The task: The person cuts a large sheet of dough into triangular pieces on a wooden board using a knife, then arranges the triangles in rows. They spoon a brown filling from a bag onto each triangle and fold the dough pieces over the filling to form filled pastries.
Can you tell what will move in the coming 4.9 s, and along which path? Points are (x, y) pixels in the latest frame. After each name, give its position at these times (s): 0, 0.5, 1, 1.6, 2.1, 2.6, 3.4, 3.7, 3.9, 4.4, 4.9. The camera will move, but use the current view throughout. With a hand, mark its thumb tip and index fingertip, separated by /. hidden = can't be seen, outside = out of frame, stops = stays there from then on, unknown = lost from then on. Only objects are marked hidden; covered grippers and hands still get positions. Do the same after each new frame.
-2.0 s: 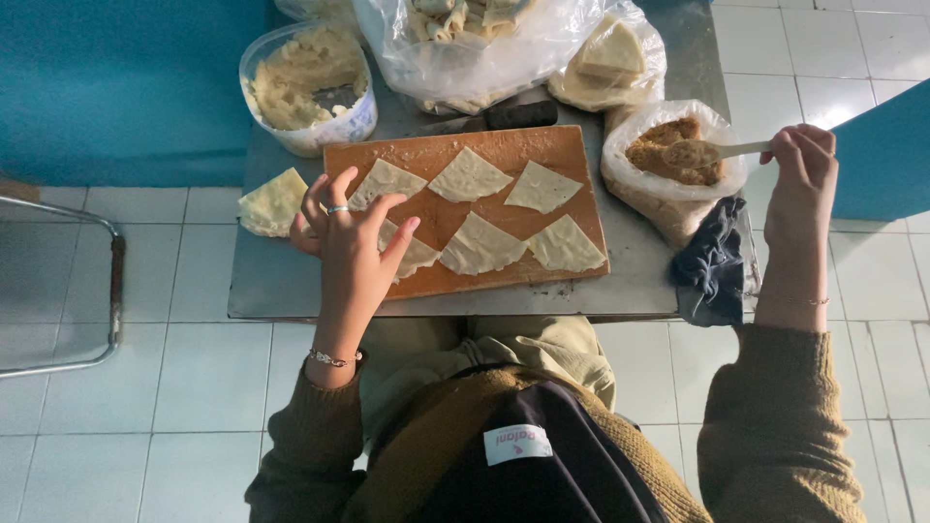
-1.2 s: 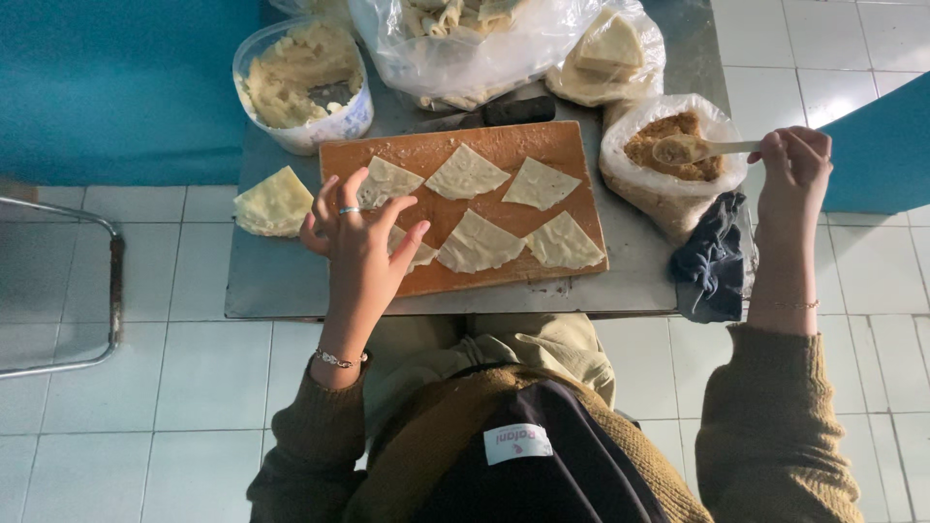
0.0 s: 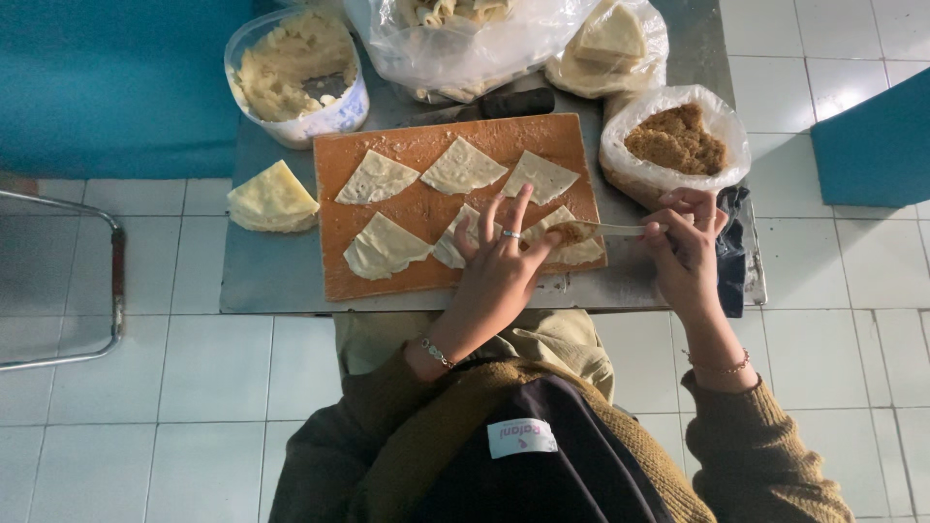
pale plastic spoon: (604, 230) (605, 230) (612, 220) (516, 228) (519, 232) (526, 229) (532, 229) (642, 171) (698, 149) (699, 154) (693, 145)
left hand: (529, 265)/(554, 241) (527, 268)/(562, 241) (523, 269)/(536, 247) (460, 264)/(478, 247) (465, 252)/(497, 236) (456, 257)/(481, 244) (448, 266)/(478, 237) (475, 261)/(480, 229) (476, 244)/(472, 231) (466, 244)/(469, 237) (428, 243)/(433, 230)
right hand: (645, 228)/(642, 235) (644, 230)/(642, 233) (665, 217)/(656, 220) (552, 235)/(553, 224) (556, 239)/(556, 229) (567, 236)/(567, 225) (573, 244)/(575, 232) (695, 203)/(695, 203) (741, 186)/(747, 186) (749, 158)/(741, 166) (750, 141)/(740, 144)

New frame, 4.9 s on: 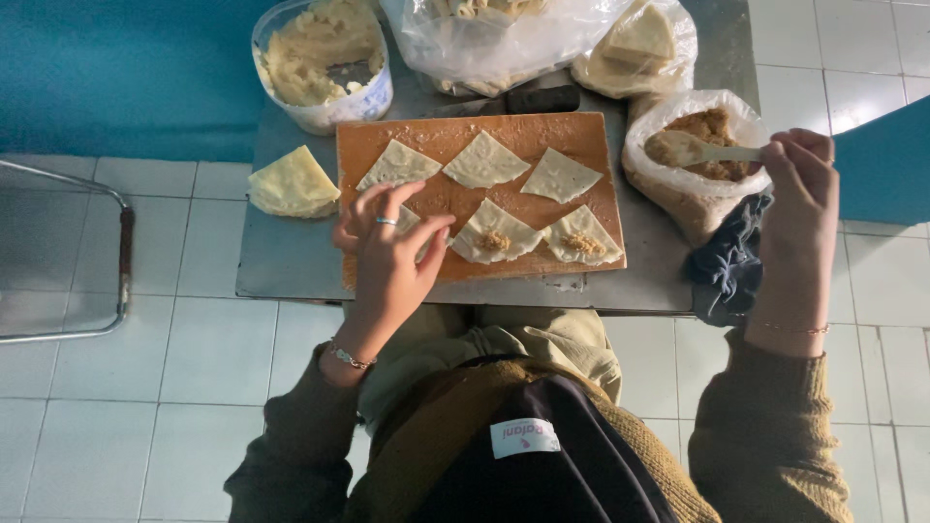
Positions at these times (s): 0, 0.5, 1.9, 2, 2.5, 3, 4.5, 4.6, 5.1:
pale plastic spoon: (712, 151) (475, 200) (454, 213) (457, 209) (536, 147) (536, 152) (604, 161) (602, 167) (593, 180)
left hand: (441, 237)/(448, 224) (388, 254)/(402, 237) (400, 267)/(419, 247) (399, 266)/(415, 244) (455, 213)/(473, 184) (470, 203)/(490, 161) (487, 176)/(482, 161) (489, 172)/(485, 156) (487, 164)/(484, 160)
right hand: (771, 150)/(760, 153) (518, 187)/(514, 192) (493, 203)/(492, 202) (500, 200)/(499, 202) (580, 144)/(582, 146) (575, 150)/(576, 154) (652, 168)/(652, 169) (650, 181)/(651, 178) (637, 201)/(643, 195)

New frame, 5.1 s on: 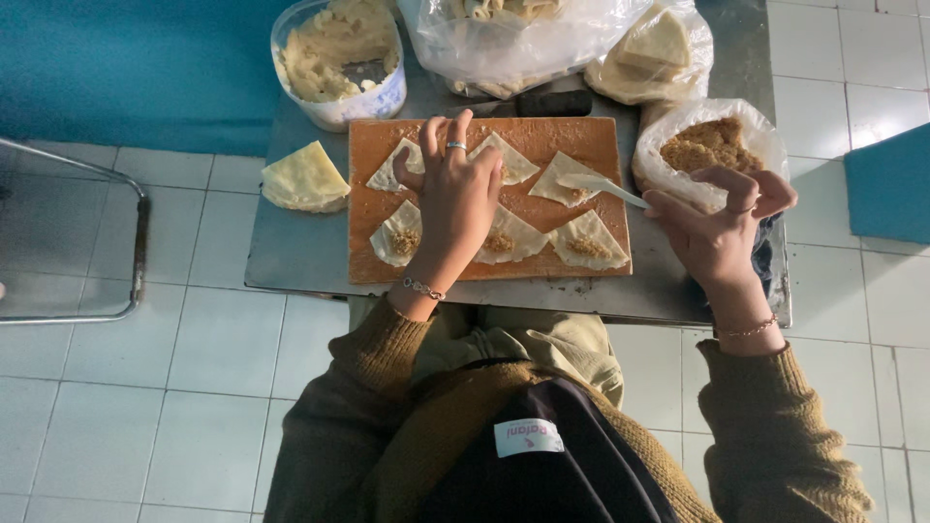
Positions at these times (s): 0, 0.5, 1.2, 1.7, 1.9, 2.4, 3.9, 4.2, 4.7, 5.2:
pale plastic spoon: (603, 186) (605, 186) (709, 175) (734, 167) (741, 159) (504, 145) (456, 143) (464, 140) (599, 159) (617, 162)
left hand: (497, 166)/(495, 162) (495, 170)/(496, 165) (486, 173)/(486, 170) (475, 170)/(476, 166) (462, 169)/(469, 162) (394, 187)/(408, 169) (401, 199)/(426, 168) (407, 200)/(424, 170) (494, 212)/(521, 182) (529, 199)/(571, 170)
right hand: (647, 208)/(653, 203) (657, 221)/(651, 205) (739, 191)/(742, 197) (786, 180)/(780, 188) (789, 167)/(782, 178) (553, 137)/(553, 147) (504, 134)/(504, 138) (511, 130)/(511, 132) (656, 161)/(660, 154) (662, 162)/(664, 163)

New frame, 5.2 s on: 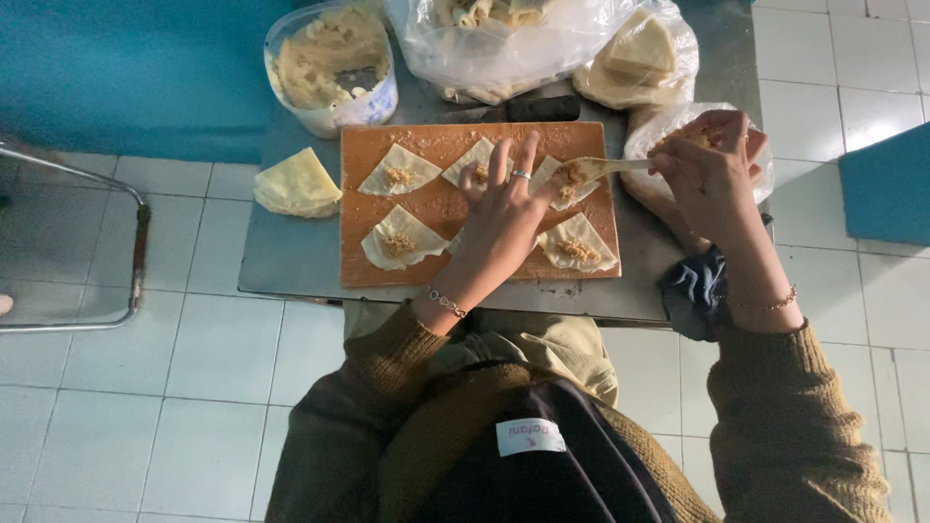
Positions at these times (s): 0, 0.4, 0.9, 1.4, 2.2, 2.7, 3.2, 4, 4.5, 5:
pale plastic spoon: (607, 166) (633, 156) (702, 176) (710, 178) stops
triangular dough wrapper: (459, 243) (459, 243) (459, 243) (459, 243) (488, 236) (486, 236) (486, 233) (486, 225) stops
left hand: (522, 203)/(563, 174) (520, 208)/(541, 181) (460, 247)/(442, 244) (457, 247)/(454, 243) (488, 248)/(502, 215) (484, 253)/(501, 215) (493, 275)/(496, 250) (494, 260)/(493, 250) (500, 252)/(490, 251) (504, 246)/(487, 246)
right hand: (654, 165)/(656, 166) (685, 161)/(685, 159) (757, 194)/(770, 188) (539, 254)/(543, 237) (514, 249)/(515, 239) (510, 245)/(509, 231) (527, 267)/(520, 234) (519, 250)/(519, 224) (518, 252)/(506, 233) (508, 246)/(510, 224)

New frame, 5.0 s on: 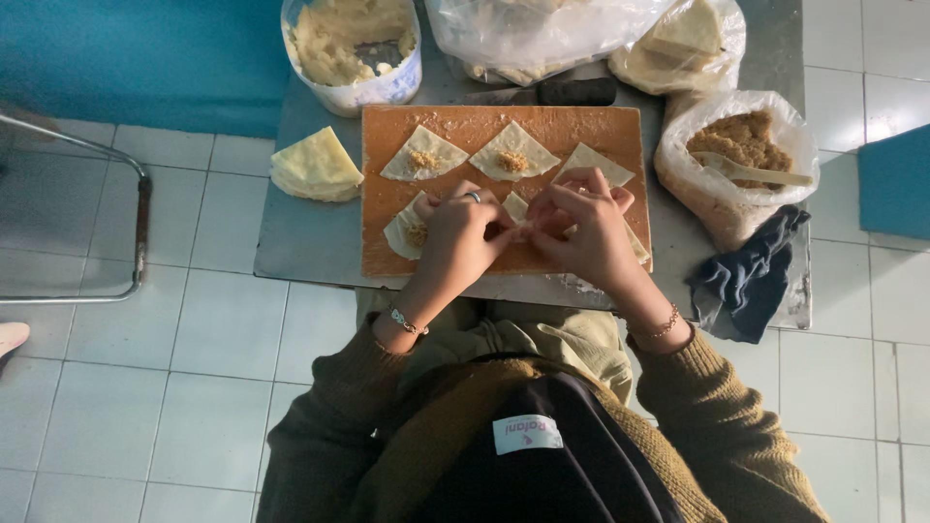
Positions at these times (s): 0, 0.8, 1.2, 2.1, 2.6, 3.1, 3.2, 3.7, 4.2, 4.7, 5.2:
triangular dough wrapper: (516, 214) (518, 213) (514, 211) (512, 209) (512, 205) (505, 191) (504, 189) (508, 189) hidden hidden hidden
triangular dough wrapper: (636, 247) (636, 247) (636, 247) (636, 247) (636, 247) (636, 247) (636, 247) (636, 247) (636, 247) (605, 241) (615, 240)
left hand: (521, 234)/(504, 233) (513, 242)/(505, 234) (509, 237)/(506, 227) (513, 232)/(503, 222) (501, 222)/(506, 205) (488, 217)/(497, 195) (481, 214)/(495, 187) (462, 195)/(468, 176) (543, 230)/(537, 214) (569, 239)/(557, 228) (588, 236)/(586, 228)
right hand: (526, 235)/(530, 212) (530, 244)/(533, 224) (526, 243)/(528, 219) (525, 238)/(520, 218) (531, 227)/(515, 208) (537, 221)/(511, 189) (534, 218)/(508, 188) (516, 201)/(511, 185) outside (640, 251)/(652, 244) (621, 255)/(632, 252)

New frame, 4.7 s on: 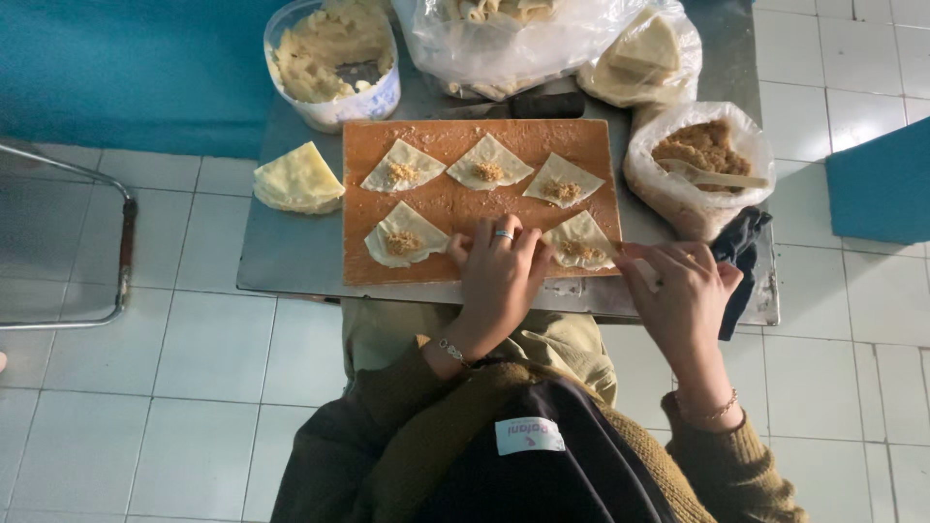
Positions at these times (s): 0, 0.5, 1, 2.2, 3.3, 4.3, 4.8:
triangular dough wrapper: (580, 244) (588, 243) (589, 238) (584, 242) (584, 229) stops
left hand: (550, 246)/(537, 237) (567, 243)/(565, 235) (580, 249)/(580, 208) (561, 277)/(581, 240) (563, 241)/(559, 232) (558, 246)/(554, 244) (572, 245)/(560, 238)
right hand: (619, 257)/(630, 250) (601, 261)/(612, 258) (598, 260)/(624, 232) (600, 262)/(600, 231) (585, 252)/(586, 238) (579, 254)/(581, 241) (577, 257)/(584, 235)

